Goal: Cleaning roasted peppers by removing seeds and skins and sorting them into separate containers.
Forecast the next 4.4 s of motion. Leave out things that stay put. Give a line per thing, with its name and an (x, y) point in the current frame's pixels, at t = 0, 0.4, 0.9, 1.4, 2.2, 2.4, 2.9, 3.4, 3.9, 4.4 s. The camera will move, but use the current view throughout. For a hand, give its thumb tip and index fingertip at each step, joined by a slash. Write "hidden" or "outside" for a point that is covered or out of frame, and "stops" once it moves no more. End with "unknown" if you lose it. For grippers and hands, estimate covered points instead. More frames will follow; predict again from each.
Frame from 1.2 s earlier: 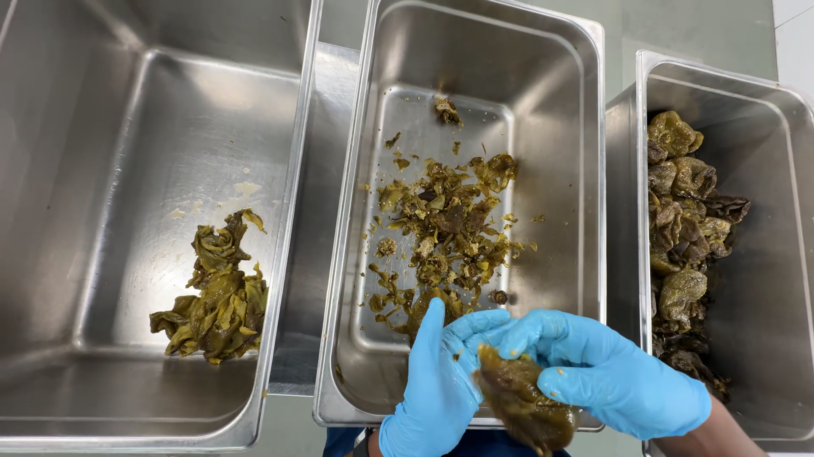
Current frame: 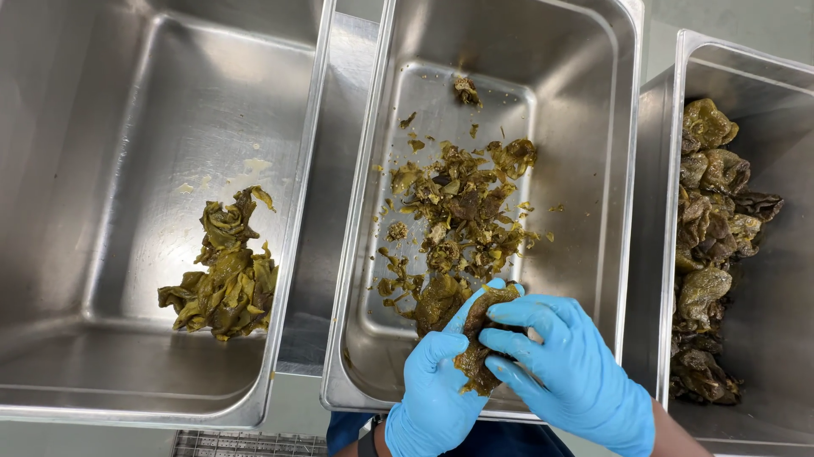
dark green roasted pepper: (483, 338) (486, 335) (500, 334) (497, 335) (495, 341) (500, 338) (502, 338) (491, 346) stops
left hand: (457, 333)/(498, 291) (463, 354)/(492, 282) (492, 374)/(497, 284) (495, 371)/(495, 285) (495, 380)/(497, 287) (498, 379)/(497, 289) (493, 376)/(496, 287) (498, 387)/(504, 293) stops
right hand: (495, 366)/(488, 339) (509, 376)/(501, 356) (529, 348)/(525, 331) (510, 361)/(507, 321) (508, 337)/(512, 321) (516, 326)/(516, 311) (520, 350)/(513, 301) (496, 355)/(489, 338) (518, 349)/(507, 321) (503, 342)/(498, 330)

